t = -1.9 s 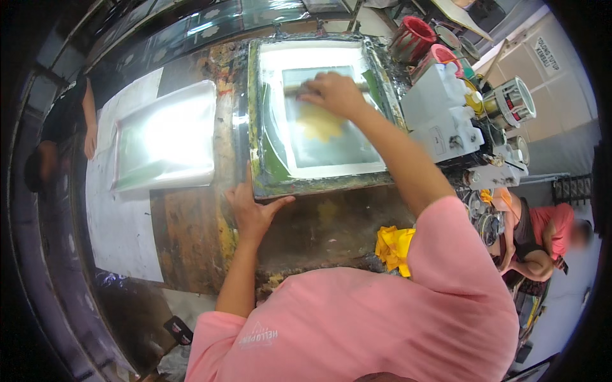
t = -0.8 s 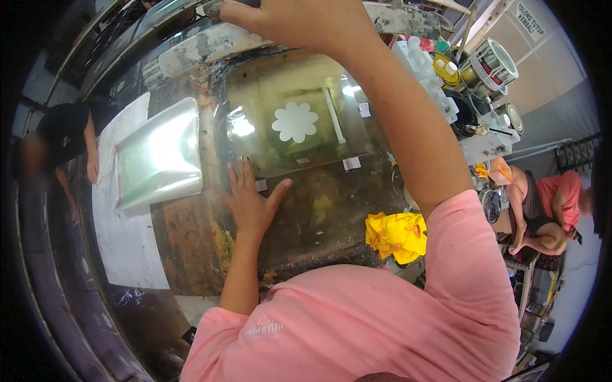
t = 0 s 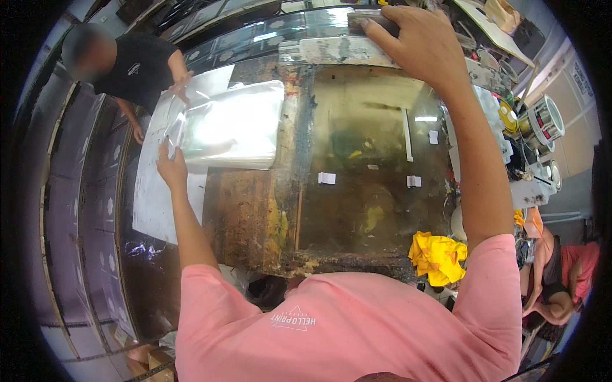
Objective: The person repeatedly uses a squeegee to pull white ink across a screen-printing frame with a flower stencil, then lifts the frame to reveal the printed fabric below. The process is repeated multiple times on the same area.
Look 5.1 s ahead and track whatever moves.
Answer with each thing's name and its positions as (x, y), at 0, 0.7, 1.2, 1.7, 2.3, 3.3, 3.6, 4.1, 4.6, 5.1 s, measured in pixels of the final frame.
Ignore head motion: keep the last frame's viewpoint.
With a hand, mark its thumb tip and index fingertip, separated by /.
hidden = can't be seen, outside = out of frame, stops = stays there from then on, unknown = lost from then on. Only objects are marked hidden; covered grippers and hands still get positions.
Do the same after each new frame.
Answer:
wooden squeegee: (392, 24) (393, 27) (393, 34) hidden hidden (383, 165) (377, 84) (379, 98) (400, 137) (393, 27)
screen-printing frame with flower stencil: (382, 53) (383, 55) (393, 60) (394, 52) (385, 51) (377, 124) (374, 123) (375, 124) (389, 114) (389, 58)
clear plastic sheet: (225, 117) (150, 145) (150, 145) hidden hidden hidden hidden hidden hidden hidden
clear plastic sheet: hidden (230, 124) (333, 132) (364, 132) (366, 134) hidden hidden hidden hidden (383, 126)
left hand: (177, 145)/(167, 136) (254, 141)/(249, 135) (371, 185)/(353, 146) (415, 207)/(405, 156) (415, 206)/(404, 157) (341, 198)/(311, 162) (343, 199)/(308, 158) (342, 195)/(306, 156) (336, 154)/(297, 129) (352, 195)/(314, 159)
right hand: (364, 22)/(396, 31) (371, 31)/(388, 20) (361, 25)/(390, 30) (364, 15)/(394, 25) (366, 14)/(391, 22) (365, 178)/(366, 159) (354, 87)/(362, 82) (360, 105)/(366, 96) (372, 139)/(386, 126) (363, 26)/(391, 32)

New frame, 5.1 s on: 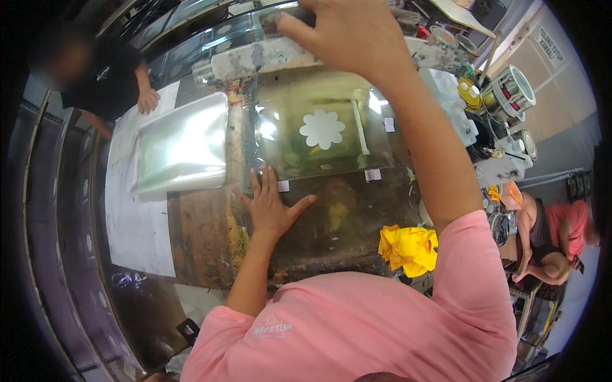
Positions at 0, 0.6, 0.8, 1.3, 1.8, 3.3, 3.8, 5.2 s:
wooden squeegee: (320, 17) (318, 12) (320, 20) (317, 9) (318, 15) hidden (341, 149) (346, 155)
screen-printing frame with flower stencil: (320, 53) (312, 48) (312, 52) (295, 43) (313, 51) (317, 56) (319, 121) (329, 116)
clear plastic sheet: (322, 129) (233, 128) (186, 138) (137, 138) (137, 138) hidden hidden hidden
clear plastic sheet: hidden hidden hidden (180, 145) (183, 141) (313, 138) hidden hidden
left hand: (310, 198)/(266, 167) (181, 161)/(170, 150) (154, 161)/(141, 154) (219, 165)/(201, 152) (220, 146)/(218, 146) (365, 196)/(352, 157) (299, 191)/(263, 161) (288, 176)/(253, 150)
right hand: (284, 23)/(320, 23) (285, 21)/(323, 19) (291, 27)/(320, 15) (289, 13)/outside (279, 20)/(323, 21) (281, 12)/(323, 12) (322, 157)/(331, 148) (316, 159)/(331, 142)

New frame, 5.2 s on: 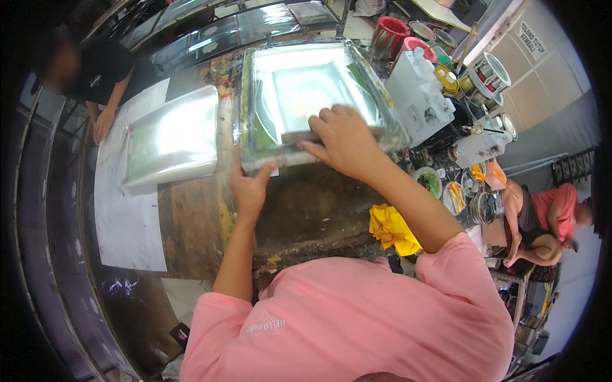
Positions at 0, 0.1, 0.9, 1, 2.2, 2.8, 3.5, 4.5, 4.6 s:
wooden squeegee: (333, 135) (333, 103) (309, 22) (304, 8) (307, 16) (306, 20) hidden hidden hidden
screen-printing frame with flower stencil: (316, 100) (317, 91) (299, 28) (306, 37) (283, 44) (308, 47) (310, 36) (308, 51) (305, 52)
clear plastic sheet: hidden hidden (304, 99) (272, 104) (96, 137) (96, 137) hidden hidden hidden
clear plastic sheet: hidden hidden hidden hidden (174, 141) (284, 122) (300, 126) stops
left hand: (278, 157)/(243, 136) (265, 138)/(228, 120) (245, 126)/(225, 114) (207, 133)/(193, 121) (200, 149)/(193, 148) (336, 174)/(312, 133) (374, 189)/(354, 140) (344, 171)/(305, 127) (342, 173)/(304, 126)
right hand: (304, 140)/(318, 124) (301, 111)/(316, 97) (280, 0)/(311, 5) (281, 9)/(314, 12) (291, 16)/(314, 7) (279, 16)/(311, 17) outside (285, 24)/(311, 21) (284, 25)/(309, 20)

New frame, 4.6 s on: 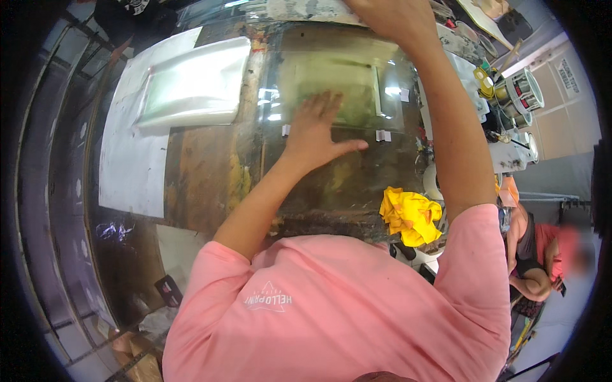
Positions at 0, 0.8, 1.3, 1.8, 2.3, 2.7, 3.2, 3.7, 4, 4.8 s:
wooden squeegee: hidden (352, 119) (345, 36) (362, 106) outside outside outside outside outside hidden
screen-printing frame with flower stencil: (354, 13) (344, 79) (340, 76) (352, 67) (366, 0) outside outside outside outside outside
clear plastic sheet: (330, 91) hidden hidden hidden (340, 83) (338, 63) (207, 62) (148, 34) (148, 34) hidden
clear plastic sheet: hidden hidden hidden hidden hidden hidden hidden (192, 82) (193, 82) (332, 76)
left hand: (365, 144)/(336, 89) (308, 151)/(275, 114) (308, 149)/(271, 108) (304, 117)/(267, 88) (310, 140)/(271, 106) (272, 78)/(252, 61) (170, 94)/(153, 84) (225, 104)/(207, 93) (218, 102)/(211, 97) (370, 148)/(356, 102)
right hand: outside (332, 126)/(337, 110) (322, 39)/(329, 35) (335, 107)/(349, 92) outside outside outside outside outside outside

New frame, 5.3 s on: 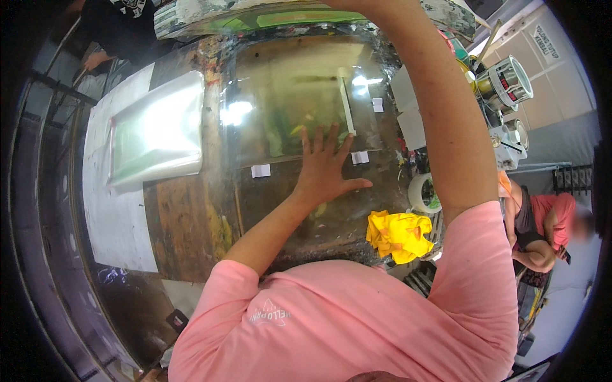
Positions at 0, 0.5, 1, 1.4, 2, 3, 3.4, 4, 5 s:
wooden squeegee: hidden hidden hidden (325, 74) (320, 131) (333, 145) (329, 12) outside outside
screen-printing frame with flower stencil: (306, 11) (309, 14) (305, 16) (308, 82) (308, 100) (316, 99) (321, 41) (321, 8) (296, 1)
clear plastic sheet: (298, 110) (299, 111) (299, 111) (301, 134) (301, 134) (301, 134) (301, 134) (294, 89) (145, 83)
left hand: (369, 185)/(348, 133) (367, 186)/(347, 134) (364, 189)/(345, 141) (251, 130)/(218, 104) (280, 189)/(247, 159) (270, 164)/(227, 136) (267, 150)/(222, 119) (216, 116)/(197, 103) (188, 148)/(169, 134)
right hand: outside outside outside (286, 81)/(307, 27) (298, 140)/(302, 121) (301, 149)/(316, 131) (273, 16)/(306, 5) outside outside

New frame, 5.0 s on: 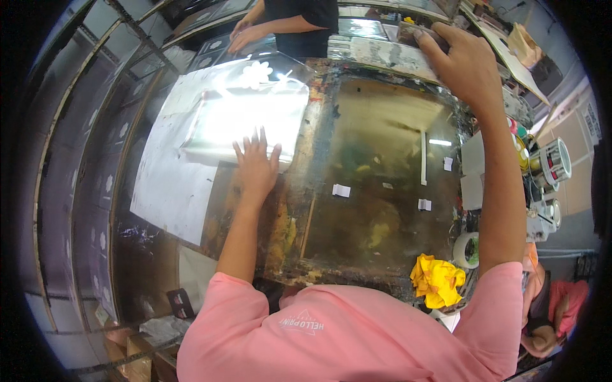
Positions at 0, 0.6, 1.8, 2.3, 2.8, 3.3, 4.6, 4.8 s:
wooden squeegee: (435, 40) (436, 47) hidden hidden (400, 194) (398, 102) (437, 58) (433, 45)
screen-printing frame with flower stencil: (421, 62) (424, 73) (432, 71) (422, 81) (395, 143) (393, 144) (437, 86) (437, 73)
clear plastic sheet: (247, 124) (265, 116) (381, 149) (386, 150) stops
left hand: (277, 147)/(262, 129) (298, 137)/(293, 133) (424, 227)/(414, 185) (399, 174)/(374, 143) (350, 206)/(326, 170) (350, 212)/(325, 167) (352, 202)/(327, 165) (361, 174)/(339, 144)
right hand: (419, 36)/(431, 28) (414, 44)/(428, 36) (416, 27)/(435, 43) (415, 48)/(435, 54) (381, 200)/(390, 192) (376, 103)/(382, 98) (414, 47)/(431, 54) (415, 30)/(432, 42)

